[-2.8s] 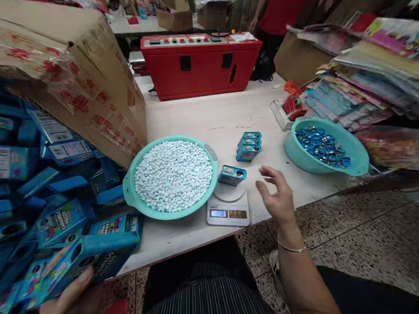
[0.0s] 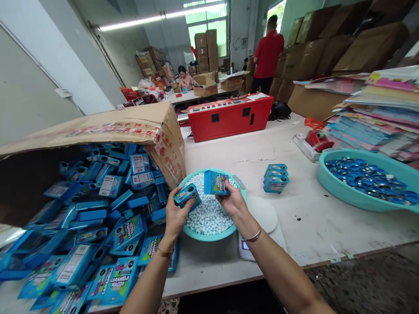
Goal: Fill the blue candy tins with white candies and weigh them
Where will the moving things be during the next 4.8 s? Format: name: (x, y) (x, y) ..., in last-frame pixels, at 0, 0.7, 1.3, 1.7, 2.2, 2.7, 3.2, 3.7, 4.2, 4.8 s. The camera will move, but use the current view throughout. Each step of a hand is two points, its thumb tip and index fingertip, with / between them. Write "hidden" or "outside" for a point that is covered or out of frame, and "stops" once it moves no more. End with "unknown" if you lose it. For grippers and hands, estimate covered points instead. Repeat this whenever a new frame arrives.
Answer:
blue candy tin: (217, 183) (212, 186) (209, 200) (245, 215) (267, 213) (263, 209) stops
blue candy tin: (187, 196) (192, 194) (199, 192) stops
handful of white candies: hidden hidden (227, 194) (273, 195) (310, 234) (311, 230) (312, 226) (318, 230) (318, 234) hidden
left hand: (193, 198)/(182, 189) (215, 190)/(199, 167) (207, 209)/(201, 185) (255, 227)/(247, 213) (265, 218)/(261, 206) (264, 228)/(251, 209) (212, 226)/(208, 220) (210, 220)/(202, 211) (217, 224)/(217, 222) (266, 219)/(250, 201)
right hand: (223, 178)/(223, 180) (219, 182)/(219, 182) (225, 184)/(228, 185) (277, 186)/(279, 187) (312, 220)/(315, 224) unknown

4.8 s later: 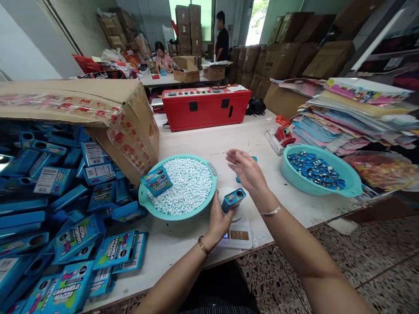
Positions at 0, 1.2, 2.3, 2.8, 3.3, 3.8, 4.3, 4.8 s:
blue candy tin: (234, 200) (191, 185) (188, 182) (231, 192) (231, 197) stops
handful of white candies: hidden hidden (202, 185) (253, 183) (278, 197) (276, 199) (274, 194) (254, 180)
left hand: (234, 208)/(222, 192) (187, 190)/(195, 171) (186, 188)/(189, 173) (227, 199)/(231, 181) (227, 206)/(228, 185) (198, 200)/(196, 187) (200, 205)/(198, 193) (195, 212)/(193, 199)
right hand: (233, 153)/(231, 154) (196, 173)/(196, 177) (201, 172)/(203, 174) (259, 170)/(259, 172) (284, 190)/(285, 188) (280, 190)/(280, 190) (277, 184)/(277, 185) (254, 163)/(254, 169)

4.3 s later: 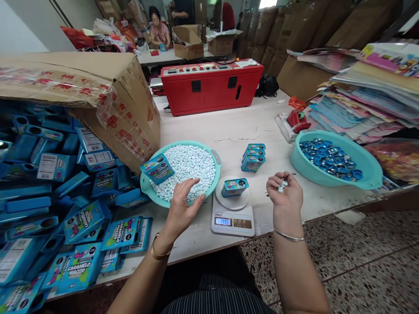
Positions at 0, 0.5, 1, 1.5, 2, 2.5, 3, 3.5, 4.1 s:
handful of white candies: (282, 185) (261, 169) (252, 172) (253, 174) (252, 175) hidden hidden hidden hidden
left hand: (202, 195)/(201, 182) (197, 201)/(196, 188) (197, 203)/(196, 192) (196, 205)/(194, 193) (195, 205)/(193, 194) (196, 205)/(194, 194) (200, 204)/(198, 193) (227, 186)/(230, 186) (199, 179)/(200, 174)
right hand: (286, 174)/(287, 175) (264, 151)/(263, 158) (255, 155)/(250, 162) (255, 154)/(252, 161) (258, 154)/(254, 161) (264, 155)/(263, 162) (288, 172)/(289, 176) (283, 168)/(275, 178) (246, 151)/(240, 154)

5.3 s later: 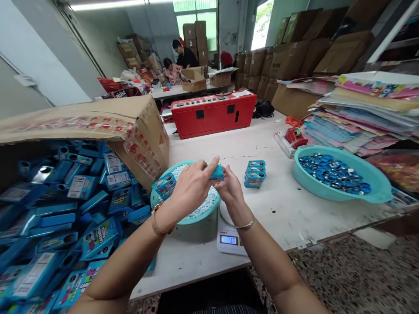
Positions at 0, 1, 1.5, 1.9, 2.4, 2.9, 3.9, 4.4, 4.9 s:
blue candy tin: (215, 173) (225, 191) (240, 202) stops
handful of white candies: hidden (247, 184) (270, 196) (286, 200) (286, 204) (280, 200) (270, 192) (296, 207) (297, 208)
left hand: (209, 178)/(217, 159) (225, 198)/(219, 186) (233, 208)/(240, 195) (229, 205)/(227, 181) (229, 206)/(228, 184) (231, 208)/(231, 187) (229, 206)/(229, 189) (231, 199)/(232, 198) (233, 198)/(234, 201)
right hand: (224, 163)/(219, 166) (251, 173)/(250, 173) (273, 187)/(275, 188) (290, 191)/(292, 192) (291, 198)/(292, 196) (278, 193)/(282, 191) (267, 183)/(270, 181) (296, 199)/(298, 196) (296, 198)/(300, 199)

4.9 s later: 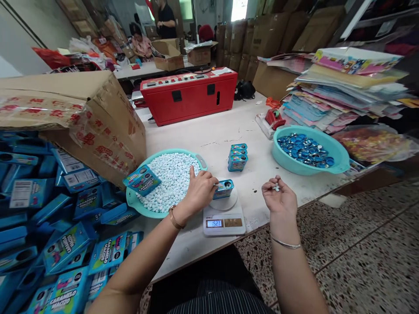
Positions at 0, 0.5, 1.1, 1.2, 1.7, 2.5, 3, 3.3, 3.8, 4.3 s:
blue candy tin: (223, 188) (225, 188) (223, 189) (223, 189) (240, 183) (250, 172) stops
blue candy tin: (142, 181) (142, 181) (142, 181) (142, 181) (142, 181) (146, 177) (165, 176) (225, 184) (222, 187) (222, 187)
handful of white candies: (276, 187) (277, 188) (288, 194) (289, 194) (297, 201) (276, 195) (254, 184) (273, 191) (279, 197) (279, 197)
left hand: (216, 185)/(217, 187) (218, 181)/(221, 185) (215, 178)/(215, 168) (220, 186)/(220, 170) (235, 186)/(244, 170) (168, 175)/(138, 159) (168, 181)/(161, 169) (225, 189)/(222, 178) (215, 188)/(205, 159) (210, 188)/(201, 163)
right hand: (275, 178)/(279, 178) (275, 179)/(279, 180) (288, 185)/(291, 185) (289, 187)/(293, 186) (296, 197)/(301, 193) (274, 192)/(278, 187) (255, 178)/(258, 176) (274, 184)/(277, 184) (281, 190)/(285, 189) (281, 189)/(284, 189)

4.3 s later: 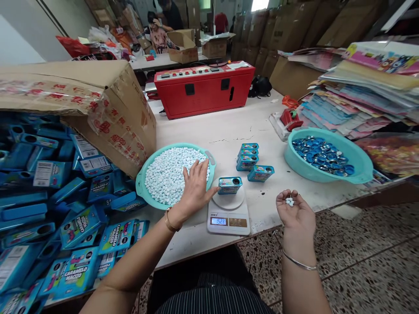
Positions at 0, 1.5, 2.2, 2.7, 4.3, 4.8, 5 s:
blue candy tin: (261, 174) (261, 174) (261, 174) (261, 174) (256, 151) (248, 151) (248, 151)
blue candy tin: (230, 185) (230, 185) (230, 185) (233, 184) (259, 158) (251, 157) (251, 157)
handful of white candies: (289, 201) (247, 171) (298, 196) (301, 205) hidden hidden hidden
left hand: (217, 185)/(210, 159) (214, 196)/(206, 172) (213, 190)/(208, 167) (228, 190)/(231, 174) (268, 158)/(239, 141) (268, 171)/(260, 147) (173, 244)/(163, 213)
right hand: (292, 194)/(296, 194) (242, 167)/(242, 165) (299, 189)/(301, 186) (304, 201)/(308, 198) (252, 169)/(254, 167) unknown

